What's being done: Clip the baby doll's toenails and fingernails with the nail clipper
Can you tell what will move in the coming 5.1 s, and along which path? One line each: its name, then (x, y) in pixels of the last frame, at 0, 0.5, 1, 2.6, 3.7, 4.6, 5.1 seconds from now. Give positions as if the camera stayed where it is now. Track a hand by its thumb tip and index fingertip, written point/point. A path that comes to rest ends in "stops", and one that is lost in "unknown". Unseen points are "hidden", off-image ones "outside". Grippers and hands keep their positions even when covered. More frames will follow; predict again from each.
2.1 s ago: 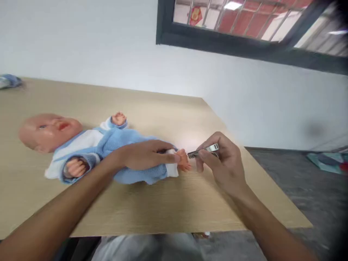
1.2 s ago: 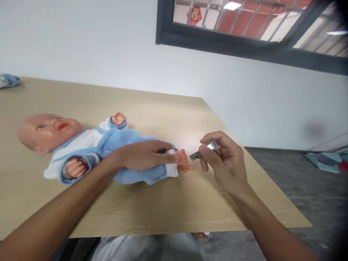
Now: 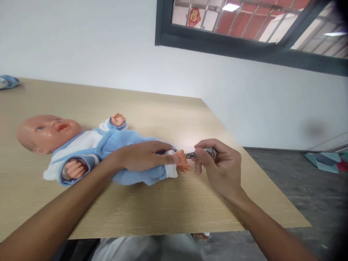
right hand: (194, 147)/(196, 151) (196, 147)/(197, 152) (195, 147)/(196, 150) (199, 147)/(196, 148) (197, 142)/(195, 142) (199, 145)/(194, 146) (200, 143)/(193, 145)

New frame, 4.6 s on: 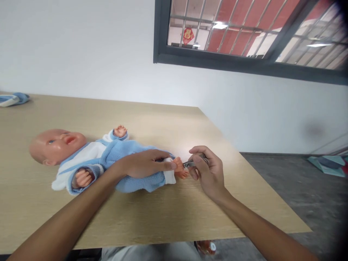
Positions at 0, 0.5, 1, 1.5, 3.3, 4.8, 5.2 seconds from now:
baby doll in blue outfit: (104, 159) (104, 159) (104, 159) (104, 159) (104, 159) (105, 159) (113, 154)
metal nail clipper: (194, 161) (195, 162) (194, 164) (194, 162) (196, 161) (194, 162) (187, 176)
left hand: (180, 164)/(174, 170) (179, 164)/(174, 170) (180, 164)/(176, 170) (179, 164)/(174, 170) (180, 163)/(176, 170) (170, 187)/(178, 169) (154, 196)/(177, 176)
right hand: (193, 153)/(190, 154) (194, 151)/(188, 153) (192, 153)/(187, 156) (194, 152)/(189, 154) (195, 153)/(194, 149) (194, 152)/(191, 151) (188, 170)/(179, 165)

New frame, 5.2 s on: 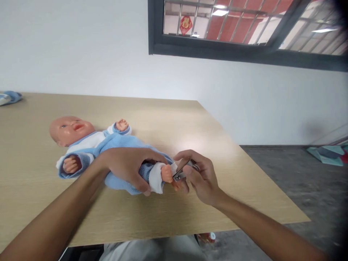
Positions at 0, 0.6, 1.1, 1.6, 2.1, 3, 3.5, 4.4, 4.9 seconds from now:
baby doll in blue outfit: (106, 150) (106, 149) (119, 149) (133, 147) (130, 147) (126, 146) (119, 148) (125, 132) (124, 132)
metal nail clipper: (184, 170) (185, 170) (184, 166) (188, 168) (189, 169) (195, 171) (218, 155) (172, 163) (180, 169)
left hand: (150, 192)/(174, 171) (152, 190)/(174, 172) (153, 192)/(177, 166) (154, 194)/(176, 166) (152, 194)/(170, 165) (156, 193)/(173, 171) (141, 202)/(170, 185) (127, 153)/(146, 151) (148, 160)/(140, 155)
right hand: (184, 164)/(176, 160) (183, 164)/(175, 161) (187, 156)/(180, 156) (186, 165)/(189, 166) (186, 167)/(189, 168) (190, 167)/(188, 172) (225, 140)/(214, 138) (166, 169)/(170, 154) (164, 172)/(172, 180)

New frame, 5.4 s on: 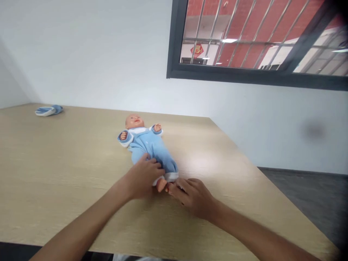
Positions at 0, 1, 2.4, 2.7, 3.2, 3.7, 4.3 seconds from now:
baby doll in blue outfit: (146, 146) (152, 158) (158, 157) (155, 157) stops
metal nail clipper: hidden hidden (199, 171) (202, 176) (196, 179) (195, 174) (195, 181)
left hand: (156, 181)/(157, 180) (174, 223)/(166, 212) (200, 179)/(190, 185) (198, 225)/(201, 187) (198, 205)/(195, 188) (196, 197)/(193, 168) (196, 197)/(193, 169)
right hand: (171, 193)/(170, 188) (186, 215)/(181, 205) (199, 184)/(199, 168) (201, 185)/(205, 178) (185, 190)/(198, 185) (184, 183)/(197, 179) (186, 192)/(197, 185)

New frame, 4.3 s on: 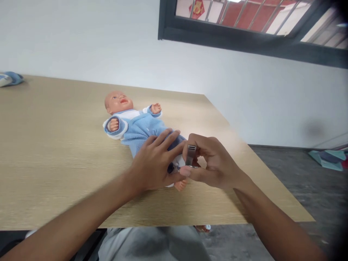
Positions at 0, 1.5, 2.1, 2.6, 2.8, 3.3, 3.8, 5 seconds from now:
metal nail clipper: (191, 157) (175, 165) (188, 149) (190, 149) (190, 148) (189, 148) (189, 150) (178, 150)
left hand: (190, 172)/(188, 144) (180, 163)/(180, 150) (191, 175)/(187, 140) (187, 167)/(183, 141) (186, 167)/(183, 139) (187, 166)/(183, 139) (186, 167)/(182, 140) (183, 165)/(179, 148)
right hand: (179, 168)/(192, 161) (161, 183)/(173, 170) (178, 152)/(185, 148) (178, 160)/(191, 156) (177, 161)/(192, 157) (175, 157)/(189, 154) (175, 159)/(189, 156) (168, 157)/(165, 146)

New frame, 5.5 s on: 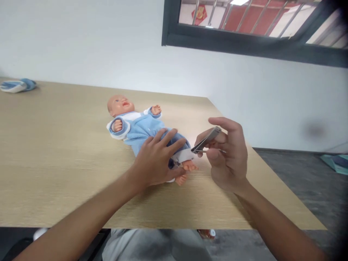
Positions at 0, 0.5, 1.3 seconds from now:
metal nail clipper: (206, 142) (203, 161) (198, 188)

